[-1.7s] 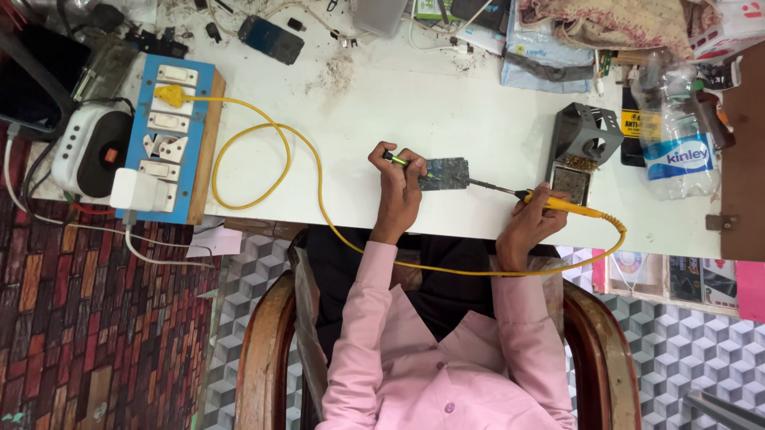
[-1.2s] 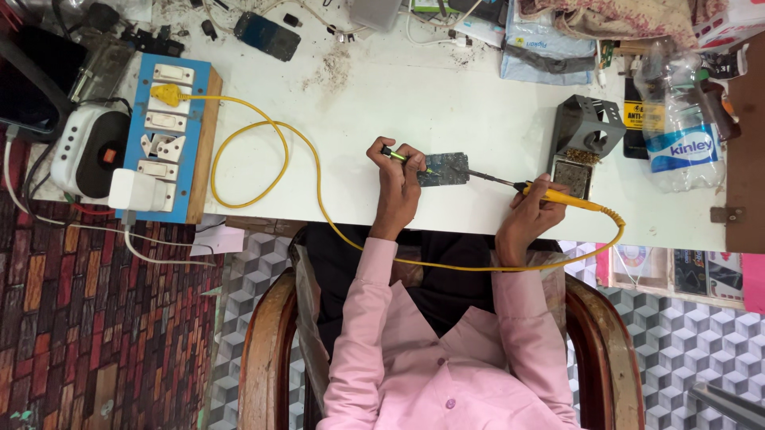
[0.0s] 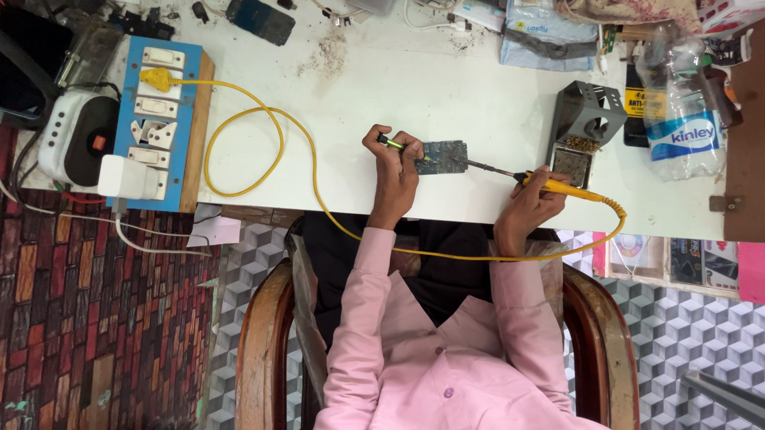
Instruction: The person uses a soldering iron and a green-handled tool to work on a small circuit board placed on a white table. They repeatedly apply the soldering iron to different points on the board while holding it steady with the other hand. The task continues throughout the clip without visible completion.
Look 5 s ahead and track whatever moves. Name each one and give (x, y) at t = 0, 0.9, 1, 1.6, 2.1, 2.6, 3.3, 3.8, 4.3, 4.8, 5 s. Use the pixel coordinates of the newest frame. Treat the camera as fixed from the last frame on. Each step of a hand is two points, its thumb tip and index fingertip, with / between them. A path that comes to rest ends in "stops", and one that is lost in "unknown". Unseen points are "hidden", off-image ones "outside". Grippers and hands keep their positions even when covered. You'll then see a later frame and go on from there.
green-handled screwdriver: (399, 147) (400, 146) (399, 145) (399, 146) (400, 145) (399, 147) (398, 146) (396, 146) (396, 143) (403, 137) (415, 139)
left hand: (414, 140)/(396, 132) (414, 140)/(396, 131) (415, 139)/(396, 131) (415, 140)/(397, 130) (415, 139)/(396, 131) (415, 140)/(396, 131) (414, 138)/(395, 131) (413, 138)/(394, 132) (410, 136)/(391, 127) (414, 126)/(394, 117) (424, 128)/(405, 116)

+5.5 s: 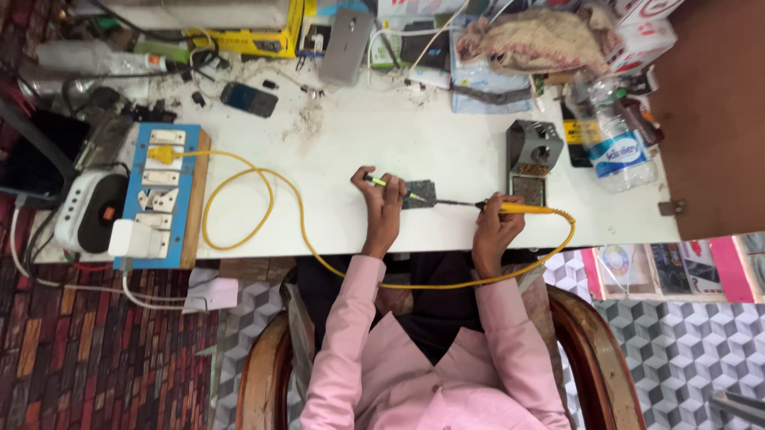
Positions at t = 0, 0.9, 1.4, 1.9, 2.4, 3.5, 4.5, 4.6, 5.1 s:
yellow soldering iron: (502, 208) (498, 208) (513, 205) (532, 202) (524, 200) (532, 209) (511, 212) (513, 208) (531, 204)
green-handled screwdriver: (390, 186) (384, 189) (376, 188) (376, 187) (374, 186) (370, 183) (380, 180) stops
left hand: (396, 177)/(380, 169) (390, 178)/(376, 170) (377, 176)/(363, 171) (378, 178)/(364, 172) (373, 173)/(359, 171) (375, 175)/(363, 170) (381, 171)/(367, 165) stops
right hand: (497, 192)/(494, 202) (494, 192)/(489, 203) (522, 195)/(516, 198) (542, 199)/(536, 200) (546, 202)/(528, 193) (559, 205)/(535, 206) (521, 203)/(518, 205) (525, 201)/(522, 203) (557, 204)/(534, 198)

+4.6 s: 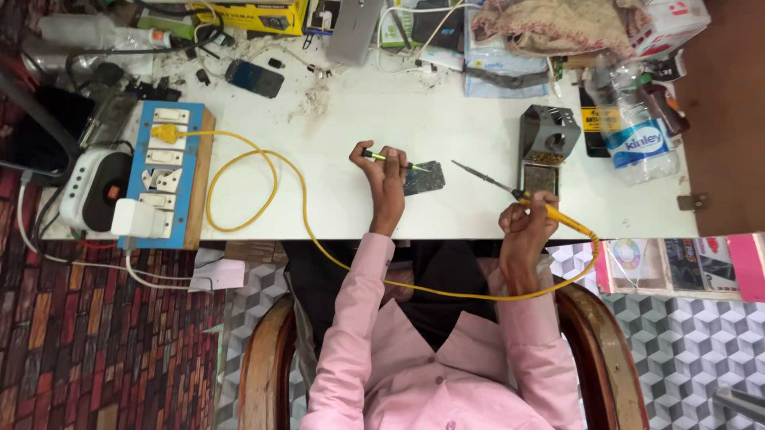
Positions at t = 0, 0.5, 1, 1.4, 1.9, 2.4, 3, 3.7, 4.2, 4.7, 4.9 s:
yellow soldering iron: (527, 199) (547, 196) (523, 196) (513, 196) (508, 195) (506, 201) (471, 234) (472, 227) stops
right hand: (540, 193)/(536, 194) (574, 198)/(550, 190) (530, 189)/(530, 193) (513, 191)/(513, 191) (504, 187)/(508, 190) (499, 193)/(506, 194) (463, 224)/(473, 224) (462, 218)/(473, 218) (468, 219)/(478, 220) stops

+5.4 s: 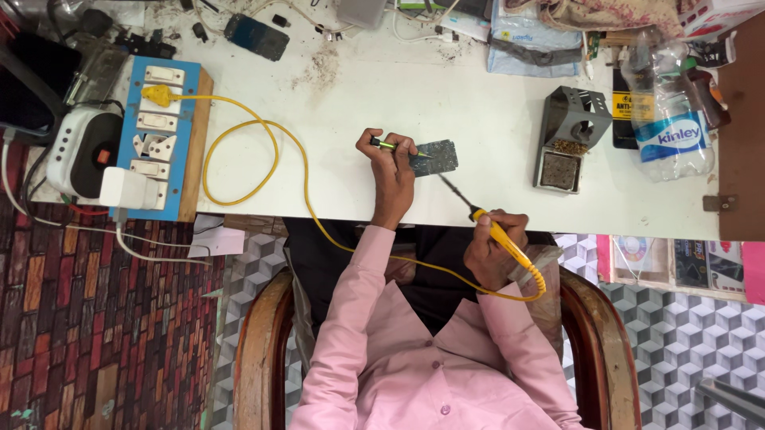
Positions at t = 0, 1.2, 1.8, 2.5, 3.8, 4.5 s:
yellow soldering iron: (488, 225) (493, 218) (501, 223) (530, 176) (526, 175) (519, 181)
green-handled screwdriver: (396, 147) (395, 147) (394, 149) (388, 149) (379, 151) (407, 135)
small dark circuit board: (433, 158) (433, 161) (432, 163) (432, 161) (430, 163) (432, 176)
left hand: (405, 137)/(388, 133) (403, 137)/(387, 130) (401, 141)/(387, 133) (394, 139)/(381, 134) (383, 141)/(367, 136) (413, 126)/(397, 115)
right hand: (484, 215)/(495, 217) (488, 207)/(498, 210) (497, 214)/(505, 216) (546, 161)/(529, 172) (532, 160)/(520, 174) (526, 164)/(514, 179)

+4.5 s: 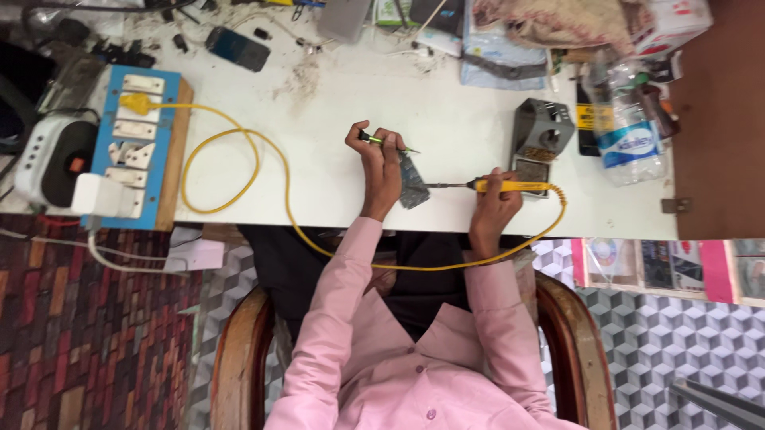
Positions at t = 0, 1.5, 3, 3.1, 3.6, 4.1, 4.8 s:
green-handled screwdriver: (385, 142) (371, 151) (375, 157) stops
left hand: (391, 134)/(375, 123) (377, 144)/(365, 135) (378, 150)/(366, 137) (378, 147)/(367, 135) (375, 147)/(364, 135) (382, 150)/(368, 139) (376, 151)/(363, 142)

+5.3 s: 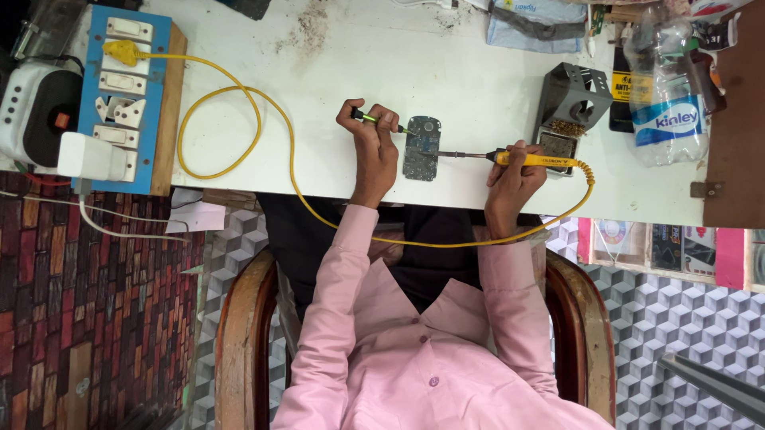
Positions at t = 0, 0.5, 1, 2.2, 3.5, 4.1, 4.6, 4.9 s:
yellow soldering iron: (509, 158) (511, 158) (508, 159) (448, 222) (489, 197) (511, 164) stops
right hand: (522, 142)/(509, 155) (521, 142)/(509, 155) (521, 142)/(509, 156) (438, 200)/(454, 218) (482, 179)/(490, 182) (526, 150)/(516, 162) (523, 150)/(514, 163) (521, 152)/(513, 164)

